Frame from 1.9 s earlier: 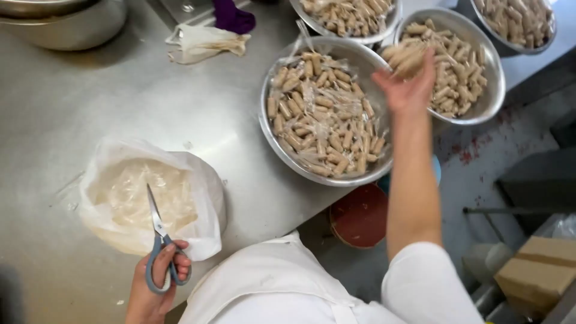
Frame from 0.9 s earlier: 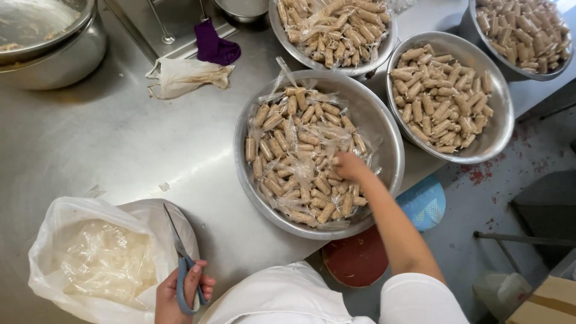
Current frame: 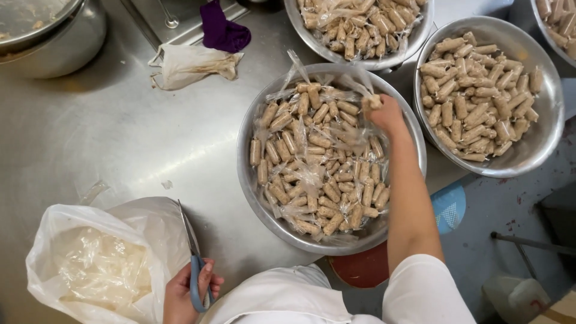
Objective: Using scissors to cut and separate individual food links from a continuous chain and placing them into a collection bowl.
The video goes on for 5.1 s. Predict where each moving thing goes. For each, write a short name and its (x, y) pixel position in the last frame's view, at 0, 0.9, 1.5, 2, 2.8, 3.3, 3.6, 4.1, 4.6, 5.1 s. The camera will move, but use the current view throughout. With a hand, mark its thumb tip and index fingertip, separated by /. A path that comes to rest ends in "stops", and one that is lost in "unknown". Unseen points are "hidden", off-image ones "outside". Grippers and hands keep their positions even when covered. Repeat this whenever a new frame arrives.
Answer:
blue-handled scissors: (194, 257) (211, 254) (188, 277) (193, 271) outside outside outside outside outside outside
bunch of sausage links: (373, 103) (344, 124) (345, 120) (398, 108) (147, 274) (142, 278) (136, 290) (137, 283) (135, 286) (109, 294)
left hand: (210, 264)/(216, 265) (226, 266)/(229, 267) (202, 287)/(207, 286) (208, 284)/(211, 281) outside outside outside outside outside outside
right hand: (365, 113)/(364, 109) (338, 131)/(354, 113) (339, 132)/(355, 117) (387, 109)/(399, 99) (159, 299)/(148, 278) (153, 306)/(148, 278) (148, 318)/(143, 289) (148, 304)/(149, 280) (147, 303)/(149, 282) (116, 318)/(119, 295)

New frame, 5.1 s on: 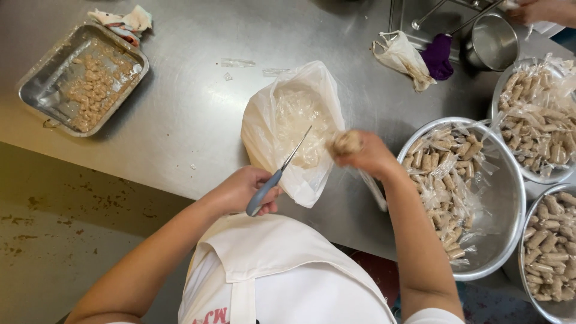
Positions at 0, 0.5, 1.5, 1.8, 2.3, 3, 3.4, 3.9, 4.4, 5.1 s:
blue-handled scissors: (281, 171) (321, 187) (308, 183) (312, 187) (312, 195) (303, 183) (300, 177) (308, 155) (344, 166) (351, 177)
bunch of sausage links: (346, 144) (375, 123) (368, 135) (366, 142) (361, 132) (352, 139) (352, 145) outside hidden hidden
bunch of sausage links: hidden hidden hidden hidden hidden hidden hidden hidden (447, 193) (492, 146)
left hand: (279, 195)/(280, 195) (325, 207)/(323, 220) (312, 201)/(311, 212) (316, 205)/(317, 218) (314, 214)/(312, 226) (308, 197)/(306, 209) (303, 190)/(302, 203) (312, 166)/(310, 177) (348, 179)/(344, 188) (358, 189)/(353, 195)
right hand: (338, 162)/(341, 150) (371, 119)/(376, 106) (365, 130)/(371, 123) (366, 141)/(368, 131) (361, 125)/(359, 119) (347, 131)/(348, 124) (346, 138)/(349, 135) outside (445, 191)/(453, 194) (490, 154)/(493, 147)

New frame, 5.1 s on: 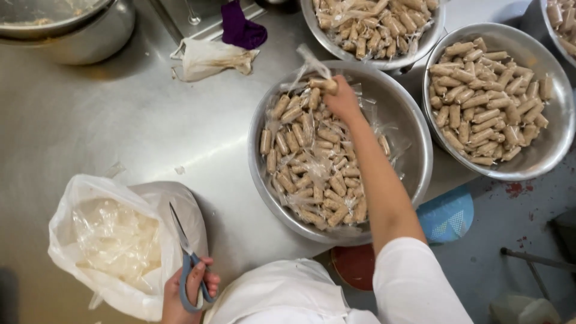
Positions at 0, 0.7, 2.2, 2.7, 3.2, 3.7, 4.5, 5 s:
blue-handled scissors: (188, 254) (187, 259) (225, 267) (164, 294) outside outside outside outside
bunch of sausage links: (325, 86) (340, 126) (263, 167) (179, 222) (134, 258) (132, 264) (137, 265) (142, 266)
left hand: (200, 261)/(212, 261) (201, 264)/(211, 265) (236, 294)/(230, 279) (175, 320)/(170, 318) outside outside outside outside
right hand: (329, 95)/(328, 85) (338, 139)/(335, 129) (256, 190)/(253, 166) (191, 242)/(172, 223) (149, 284)/(122, 261) (146, 291)/(121, 267) (148, 283)/(136, 261) (150, 286)/(137, 259)

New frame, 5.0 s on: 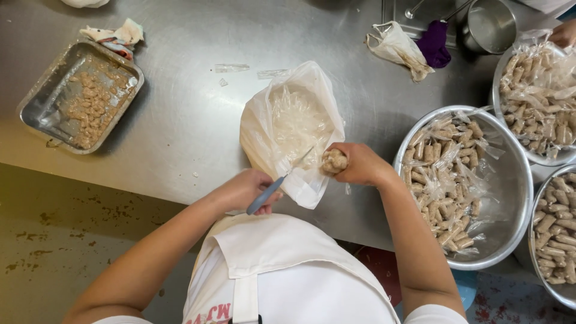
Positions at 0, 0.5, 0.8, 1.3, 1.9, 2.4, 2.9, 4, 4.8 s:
blue-handled scissors: (282, 178) (320, 190) (316, 182) (310, 182) (310, 181) (306, 180) (305, 177) (288, 136) (239, 104)
white plastic bag of casing scraps: (292, 131) (292, 131) (292, 131) (292, 131) (292, 131) (292, 131) (292, 131) (292, 131) (305, 132)
bunch of sausage links: (334, 161) (373, 115) (366, 121) (361, 123) (356, 133) (354, 138) (345, 144) hidden hidden
left hand: (280, 198)/(275, 201) (326, 212)/(320, 221) (322, 200)/(317, 210) (315, 202)/(311, 209) (315, 200)/(314, 209) (313, 199)/(311, 205) (312, 196)/(311, 204) (296, 153)/(293, 156) (250, 126)/(236, 105)
right hand: (336, 179)/(325, 153) (374, 108)/(370, 103) (362, 114)/(362, 109) (355, 115)/(361, 113) (351, 125)/(355, 121) (339, 134)/(357, 130) (332, 138)/(354, 136) outside (348, 118)/(354, 100)

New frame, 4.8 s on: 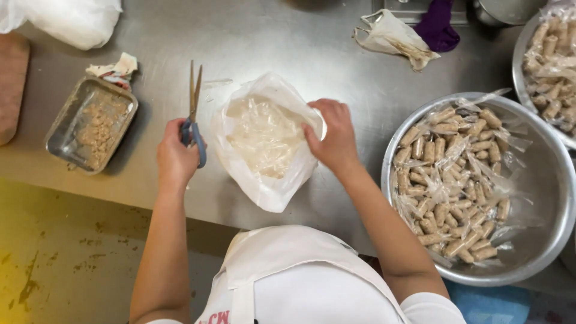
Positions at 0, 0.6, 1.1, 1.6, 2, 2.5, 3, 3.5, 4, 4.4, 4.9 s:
blue-handled scissors: (192, 121) (163, 115) (196, 133) (239, 151) (263, 158) (264, 161) (276, 169) (277, 169) (275, 167) (267, 190) (263, 195)
bunch of sausage links: hidden hidden (458, 214) (483, 213) (462, 210) (485, 199) (474, 206) (505, 212) (451, 172) (491, 191) (331, 154)
left hand: (205, 141)/(189, 123) (177, 131)/(164, 110) (206, 149)/(195, 130) (250, 162)/(239, 146) (267, 172)/(263, 153) (263, 176)/(262, 156) (273, 182)/(274, 162) (273, 179)/(274, 160) (274, 177)/(273, 159) (278, 206)/(278, 182) (262, 223)/(252, 210)
right hand: (304, 125)/(304, 106) (378, 162)/(375, 151) (457, 217)/(455, 213) (469, 213)/(475, 208) (452, 216)/(469, 201) (483, 216)/(492, 194) (456, 213)/(480, 205) (481, 210)/(483, 195) (448, 185)/(458, 164) (467, 194)/(486, 189) (319, 172)/(329, 151)

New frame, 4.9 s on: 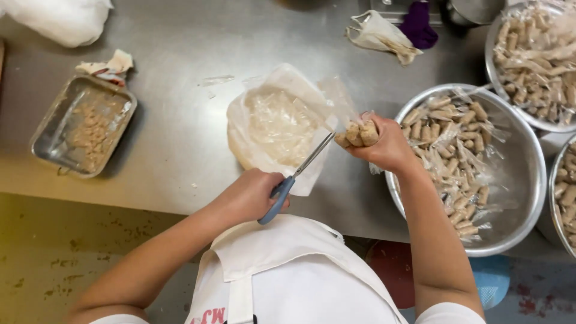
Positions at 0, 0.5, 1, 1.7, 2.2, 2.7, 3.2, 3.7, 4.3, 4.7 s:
blue-handled scissors: (292, 178) (264, 176) (263, 175) (257, 175) (256, 181) (251, 177) (280, 179) (281, 176) (279, 172) (278, 172)
bunch of sausage links: (357, 134) (316, 139) (312, 146) (311, 138) (303, 147) (303, 150) (342, 101) (339, 108) (331, 115) (328, 116)
left hand: (294, 205)/(280, 194) (259, 199)/(250, 197) (259, 195)/(256, 196) (252, 201)/(251, 199) (254, 205)/(251, 206) (250, 196)/(250, 202) (282, 203)/(281, 212) (287, 194)/(285, 203) (286, 191)/(284, 200) (283, 194)/(282, 199)
right hand: (346, 151)/(355, 131) (318, 155)/(314, 133) (322, 159)/(313, 144) (325, 147)/(319, 138) (320, 149)/(313, 141) (319, 155)/(312, 146) (337, 99)/(338, 85) (333, 105)/(334, 94) (331, 107)/(327, 102) (324, 109)/(323, 103)

